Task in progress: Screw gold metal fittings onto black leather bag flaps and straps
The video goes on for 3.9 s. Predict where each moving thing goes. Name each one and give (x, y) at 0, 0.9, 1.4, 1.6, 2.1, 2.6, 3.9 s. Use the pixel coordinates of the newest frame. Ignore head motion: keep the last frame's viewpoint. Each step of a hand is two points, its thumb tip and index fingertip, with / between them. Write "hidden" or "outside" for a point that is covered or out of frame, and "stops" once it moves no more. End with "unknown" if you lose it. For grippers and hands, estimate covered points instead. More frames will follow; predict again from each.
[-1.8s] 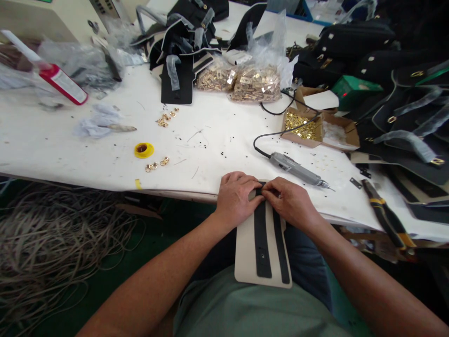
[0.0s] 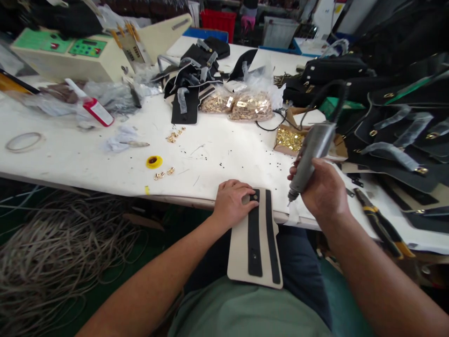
grey corded electric screwdriver: (310, 159) (289, 168) (289, 169) (288, 169) (281, 168) (282, 167) (291, 169)
right hand: (312, 159)/(297, 163) (262, 170)/(267, 180) (260, 174)/(265, 181) (257, 177)/(264, 182) (250, 179)/(259, 184) (252, 178)/(261, 183) (258, 176)/(266, 181)

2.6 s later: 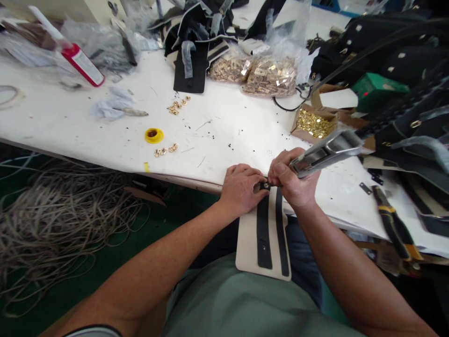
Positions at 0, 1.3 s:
grey corded electric screwdriver: (320, 155) (332, 159)

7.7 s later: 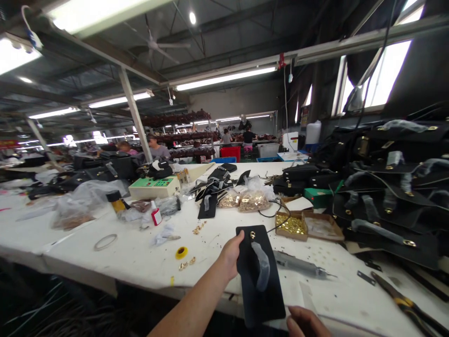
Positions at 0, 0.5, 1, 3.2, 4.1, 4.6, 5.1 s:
black and beige leather bag flap with handle: (259, 274) (254, 269) (250, 264) (293, 267) (286, 283) (275, 266) (265, 280)

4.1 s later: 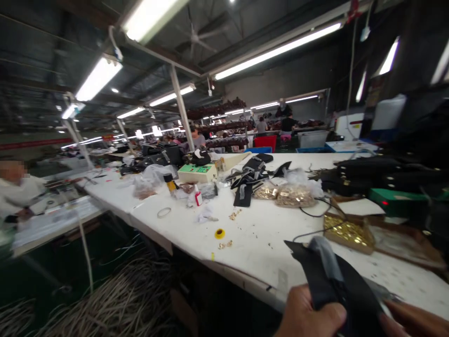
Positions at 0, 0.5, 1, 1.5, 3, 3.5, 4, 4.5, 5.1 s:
black and beige leather bag flap with handle: (335, 288) (319, 266) (305, 277) outside (277, 289) (285, 277) outside outside outside
grey corded electric screwdriver: (379, 291) (379, 291) (379, 291) (379, 291) (379, 291) (379, 291) (379, 291) (379, 291) (340, 262)
left hand: (344, 303)/(345, 307) (336, 288)/(338, 295) (324, 305)/(326, 310) (305, 318)/(295, 283) (269, 265)/(268, 257) (296, 318)/(286, 269) (306, 309)/(307, 292) (310, 294)/(309, 286) (309, 291)/(308, 278)

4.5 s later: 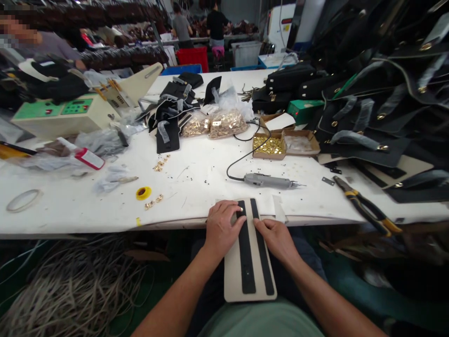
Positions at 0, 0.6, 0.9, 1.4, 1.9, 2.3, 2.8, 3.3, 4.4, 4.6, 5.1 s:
grey corded electric screwdriver: (271, 182) (264, 180) (266, 172) (264, 182) (269, 187) (287, 177) (260, 177) (256, 176) stops
right hand: (255, 219)/(265, 238) (264, 186)/(264, 176) (266, 175)/(263, 173) (271, 170)/(261, 182) (276, 172)/(260, 177) (260, 180)/(262, 178) (233, 184)/(244, 189) (231, 185)/(241, 190) stops

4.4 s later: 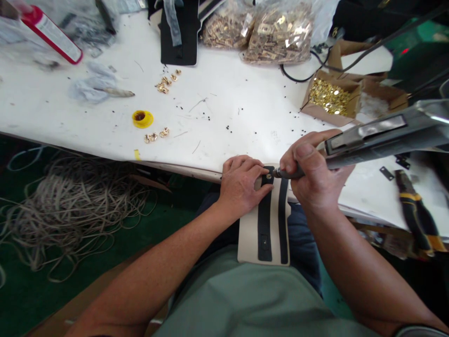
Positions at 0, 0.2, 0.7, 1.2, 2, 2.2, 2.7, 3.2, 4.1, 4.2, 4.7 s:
grey corded electric screwdriver: (368, 140) (364, 139) (363, 136) (354, 131) (360, 135) (358, 137) (360, 139) (361, 142) (359, 147) (388, 135) (302, 144)
right hand: (298, 143)/(301, 156) (295, 145)/(300, 156) (294, 143)/(297, 155) (280, 147)/(290, 160) (281, 150)/(285, 153) (278, 153)/(282, 150) (281, 155)/(289, 152) (285, 158)/(295, 154) (285, 162)/(293, 159) (307, 146)/(304, 142) (297, 150)/(306, 135)

